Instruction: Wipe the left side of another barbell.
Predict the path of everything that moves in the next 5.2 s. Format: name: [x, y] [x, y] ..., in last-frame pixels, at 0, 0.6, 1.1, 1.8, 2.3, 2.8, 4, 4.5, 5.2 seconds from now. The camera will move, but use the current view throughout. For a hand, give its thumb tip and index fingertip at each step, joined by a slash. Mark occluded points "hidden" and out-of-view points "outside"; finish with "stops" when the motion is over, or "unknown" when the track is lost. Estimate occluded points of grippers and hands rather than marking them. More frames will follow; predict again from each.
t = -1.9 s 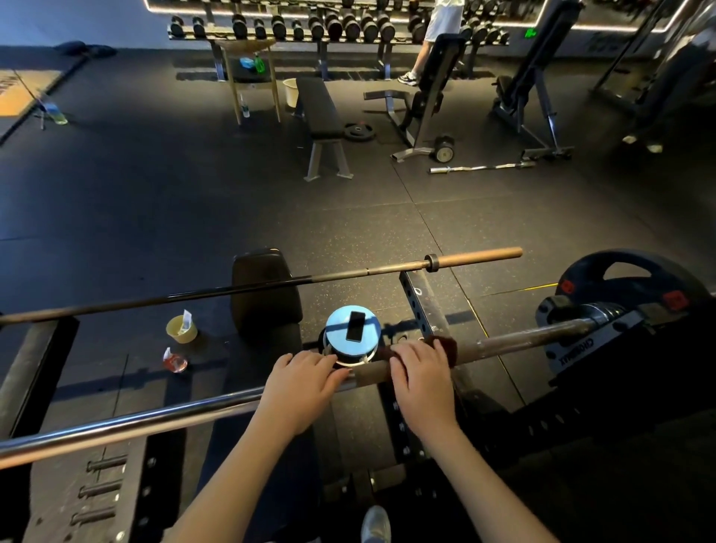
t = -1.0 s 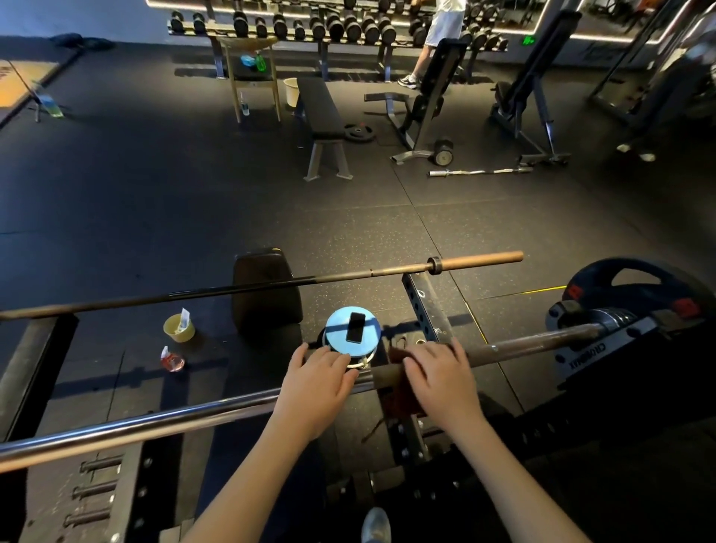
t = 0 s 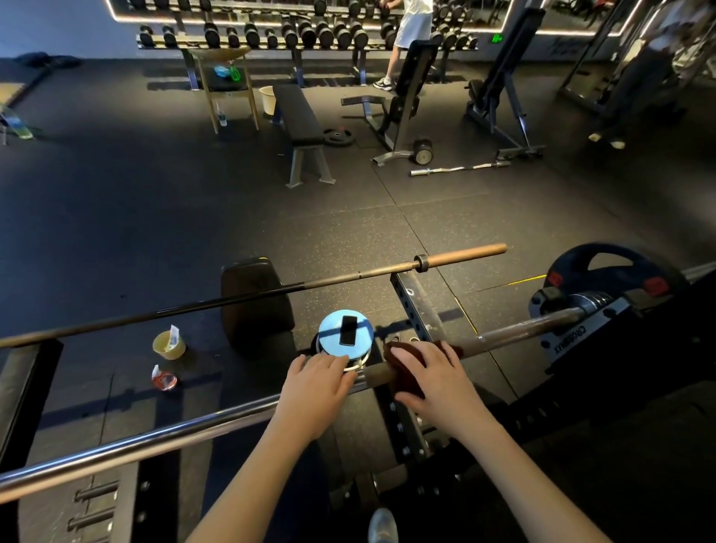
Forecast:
dark red cloth: [407, 364] [427, 333] [438, 347] [463, 343] [516, 321] [508, 328] [508, 326] [527, 310] [493, 327]
chrome barbell with weight plates: [207, 423] [229, 421] [243, 416] [264, 409] [269, 406] [280, 400] [283, 402] [277, 402] [265, 408]
left hand: [352, 367]/[352, 352] [368, 368]/[367, 363] [392, 359]/[389, 348] [409, 364]/[403, 350] [424, 363]/[418, 353] [432, 366]/[421, 364] [420, 363]/[407, 351] [419, 363]/[405, 349] [398, 372]/[385, 346]
right hand: [395, 393]/[392, 344] [422, 332]/[421, 311] [430, 350]/[431, 340] [451, 346]/[450, 329] [505, 320]/[512, 317] [495, 327]/[502, 322] [496, 322]/[497, 319] [516, 304]/[524, 297] [479, 324]/[486, 320]

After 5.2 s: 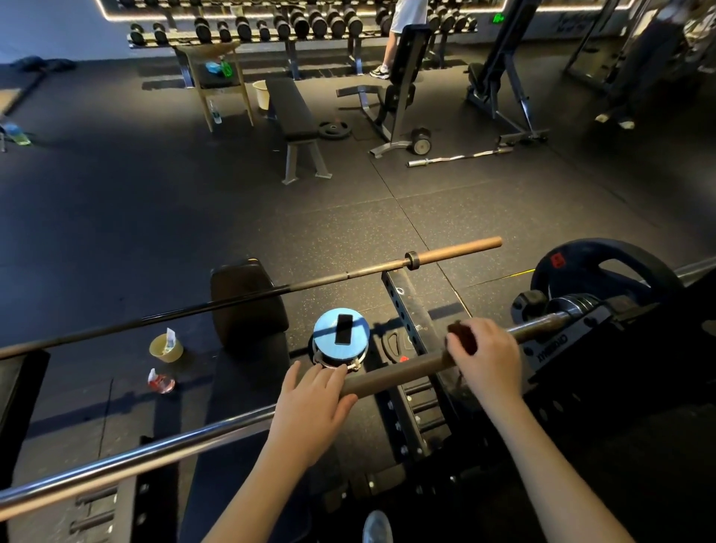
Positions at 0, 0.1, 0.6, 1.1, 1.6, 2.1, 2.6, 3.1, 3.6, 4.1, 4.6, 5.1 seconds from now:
dark red cloth: [465, 337] [450, 342] [375, 371] [348, 379] [328, 392] [299, 405] [271, 415] [266, 415] [253, 425] [227, 438] [146, 462] [126, 469]
chrome barbell with weight plates: [213, 436] [207, 436] [177, 448] [154, 456] [131, 464] [131, 464] [127, 464] [136, 457] [144, 460] [139, 462] [132, 462] [132, 463]
left hand: [353, 394]/[349, 361] [349, 395]/[344, 362] [315, 406]/[315, 368] [286, 407]/[286, 368] [244, 438]/[243, 403] [169, 453]/[166, 420] [165, 459]/[167, 432] [159, 455]/[163, 428] [160, 452]/[157, 420] [73, 480]/[53, 446] [67, 504]/[76, 468] [9, 522]/[18, 480]
right hand: [451, 335]/[458, 330] [434, 340]/[441, 334] [362, 368]/[366, 360] [336, 379]/[341, 368] [316, 398]/[321, 386] [288, 416]/[293, 397] [258, 430]/[263, 409] [258, 456]/[256, 414] [240, 465]/[231, 425] [203, 471]/[198, 433] [119, 492]/[117, 455] [99, 503]/[102, 463]

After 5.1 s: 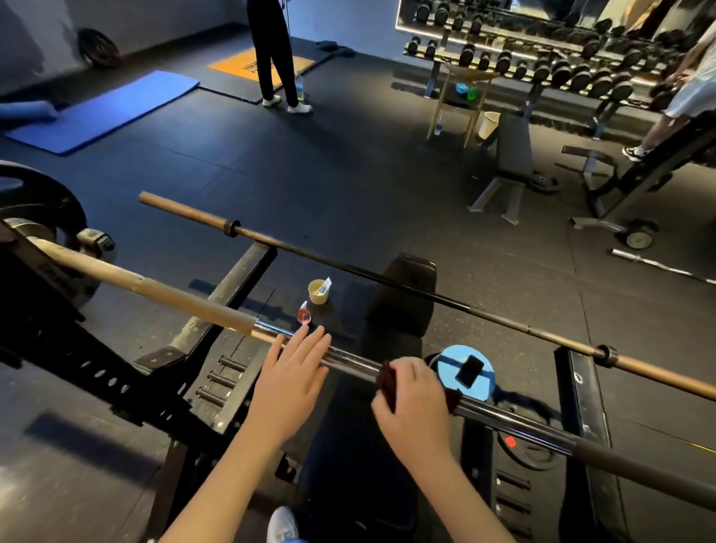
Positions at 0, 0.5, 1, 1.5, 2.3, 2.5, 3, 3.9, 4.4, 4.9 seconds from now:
dark red cloth: [401, 384] [382, 377] [359, 367] [338, 359] [369, 375] [359, 371] [301, 345] [310, 353] [293, 342] [290, 340]
chrome barbell with weight plates: [403, 382] [398, 382] [397, 380] [389, 379] [414, 387] [417, 389] [387, 375] stops
left hand: [324, 365]/[325, 340] [319, 368]/[325, 340] [301, 354]/[306, 325] [277, 350]/[282, 321] [280, 335]/[285, 306] [280, 334]/[284, 307] [255, 322]/[268, 297] [258, 329]/[264, 325] [243, 353]/[252, 329] [248, 307]/[260, 292]
right hand: [375, 394]/[386, 368] [352, 400]/[364, 368] [334, 378]/[342, 354] [311, 363]/[320, 343] [349, 391]/[357, 365] [332, 375]/[344, 356] [272, 343]/[283, 328] [282, 370]/[296, 340] [263, 341]/[276, 325] [259, 334]/[270, 319]

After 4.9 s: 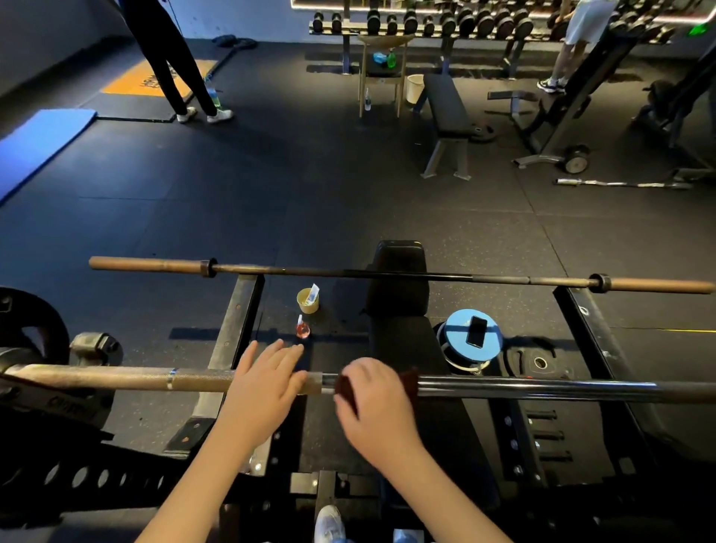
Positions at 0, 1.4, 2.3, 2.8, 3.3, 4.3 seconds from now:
dark red cloth: [367, 386] [409, 386] [409, 387] [412, 386] [415, 387] [338, 385]
left hand: [305, 364]/[304, 341] [352, 394]/[348, 371] [338, 377]/[329, 373] [332, 401]/[330, 381] [346, 406]/[344, 347] [296, 364]/[295, 363]
right hand: [335, 392]/[337, 371] [392, 397]/[395, 376] [388, 399]/[394, 378] [394, 403]/[396, 376] [394, 393]/[398, 366] [314, 387]/[320, 368]

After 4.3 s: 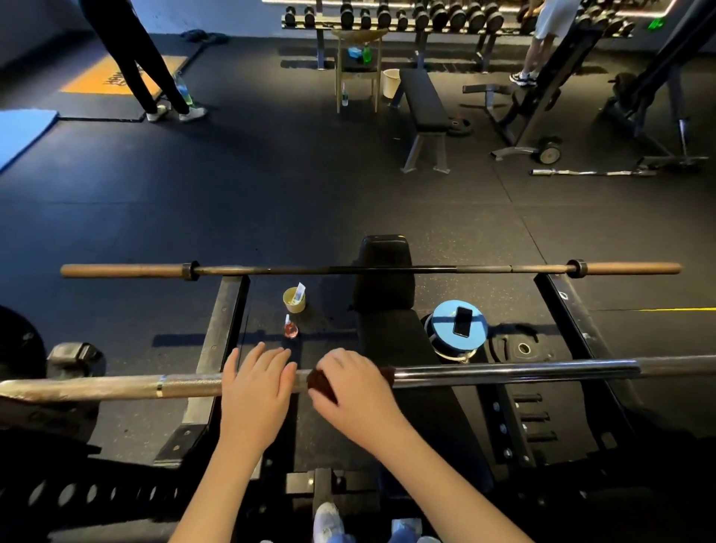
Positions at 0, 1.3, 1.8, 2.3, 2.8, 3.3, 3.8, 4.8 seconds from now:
dark red cloth: [333, 381] [473, 374] [448, 371] [434, 371] [422, 373] [412, 374] [386, 376] [374, 374]
left hand: [290, 362]/[288, 361] [365, 387]/[360, 365] [371, 379]/[361, 366] [319, 400]/[310, 378] [313, 385]/[304, 387] [300, 387]/[302, 368] [318, 387]/[311, 382] [307, 409]/[305, 364]
right hand: [310, 384]/[313, 365] [460, 375]/[465, 361] [435, 366]/[435, 361] [420, 367]/[423, 361] [408, 372]/[413, 365] [400, 381]/[402, 367] [370, 387]/[371, 370] [359, 382]/[364, 367]

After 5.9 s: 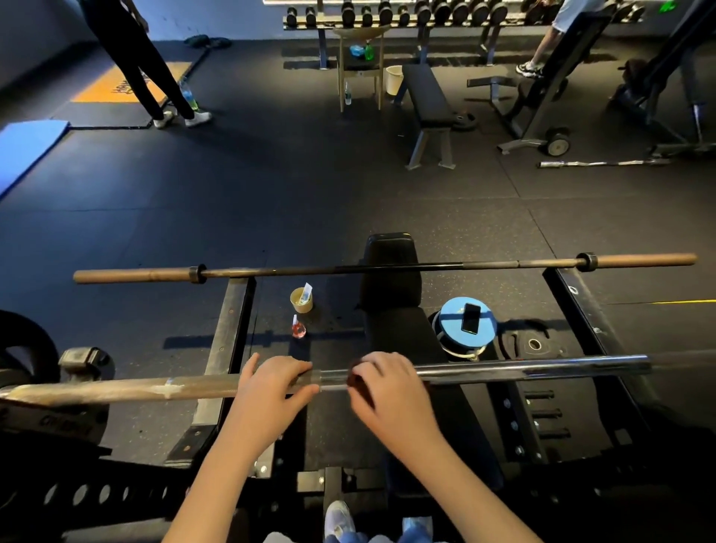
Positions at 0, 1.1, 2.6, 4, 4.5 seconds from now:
dark red cloth: [365, 381] [421, 376] [511, 361] [612, 363] [627, 363]
left hand: [313, 379]/[312, 355] [379, 389]/[377, 362] [425, 390]/[419, 362] [481, 374]/[476, 337] [470, 388]/[466, 355]
right hand: [352, 391]/[355, 375] [415, 385]/[412, 369] [498, 359]/[502, 353] [599, 380]/[608, 361] [623, 360]/[620, 350]

